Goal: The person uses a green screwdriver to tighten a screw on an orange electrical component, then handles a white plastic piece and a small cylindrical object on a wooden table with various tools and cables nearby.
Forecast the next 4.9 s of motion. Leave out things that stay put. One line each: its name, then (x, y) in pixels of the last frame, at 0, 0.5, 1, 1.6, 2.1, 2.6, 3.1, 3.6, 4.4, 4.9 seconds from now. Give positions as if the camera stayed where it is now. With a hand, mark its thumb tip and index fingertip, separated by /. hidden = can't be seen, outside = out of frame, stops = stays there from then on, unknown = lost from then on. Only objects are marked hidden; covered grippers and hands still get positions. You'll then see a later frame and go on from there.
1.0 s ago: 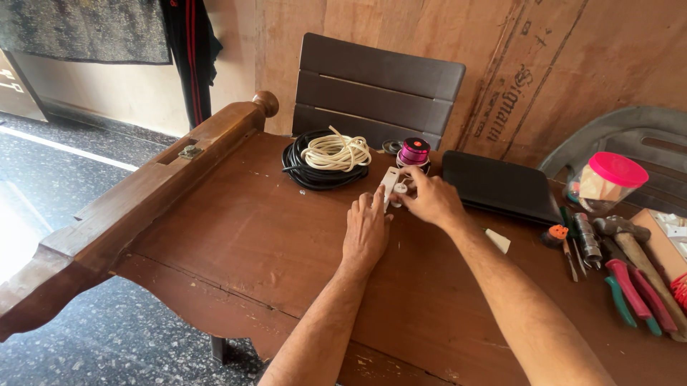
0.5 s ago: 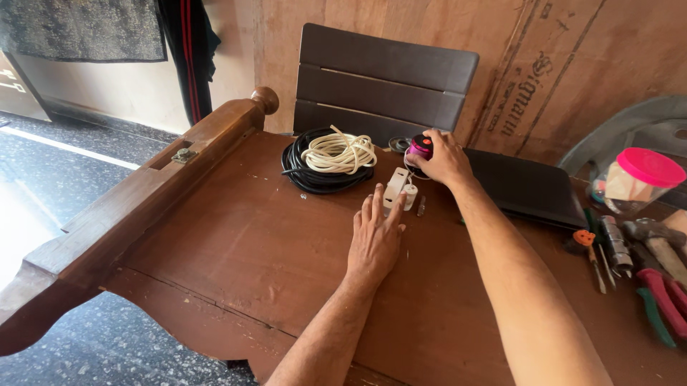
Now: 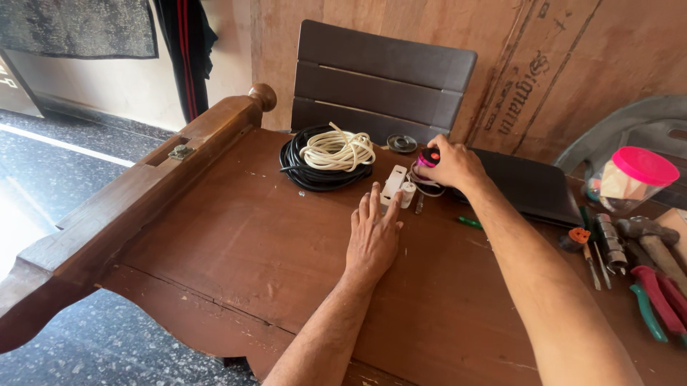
dark metal ring-shaped disc: (401, 143) (395, 143) (394, 145) (390, 137) (444, 145) (484, 249) (492, 248) (489, 245) (486, 254) (487, 255)
left hand: (400, 223)/(397, 189) (398, 223)/(389, 187) (397, 224)/(387, 188) (397, 223)/(382, 185) (395, 213)/(391, 181) (423, 219)/(430, 194) (486, 242)/(471, 222) (478, 245)/(477, 246) (472, 243)/(469, 253) (471, 252)/(475, 234)
right hand: (417, 170)/(433, 146) (405, 150)/(405, 149) (392, 160)/(405, 150) (389, 144)/(400, 127) (431, 163)/(453, 152) (470, 263)/(491, 247) (481, 262)/(504, 244) (472, 263)/(505, 225) (499, 248)/(489, 242) (501, 250)/(491, 234)

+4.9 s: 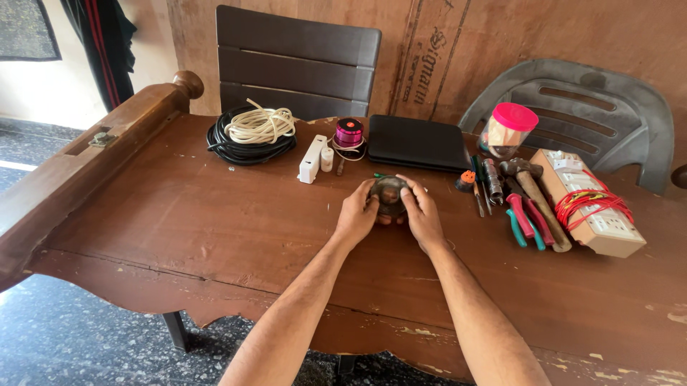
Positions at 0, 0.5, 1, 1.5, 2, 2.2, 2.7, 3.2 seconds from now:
dark metal ring-shaped disc: (389, 195) (392, 201) (394, 200) (388, 194) (390, 188) (406, 189) stops
left hand: (378, 196)/(380, 181) (385, 201)/(389, 182) (382, 198)/(386, 180) (374, 195)/(375, 177) (370, 180)/(383, 194) (386, 190)/(387, 201) stops
right hand: (401, 191)/(395, 180) (402, 185)/(398, 190) (407, 186)/(398, 189) (400, 203)/(398, 175) (396, 192)/(403, 182) (418, 183)/(415, 184) (393, 199)/(410, 170) (393, 210)/(416, 172)

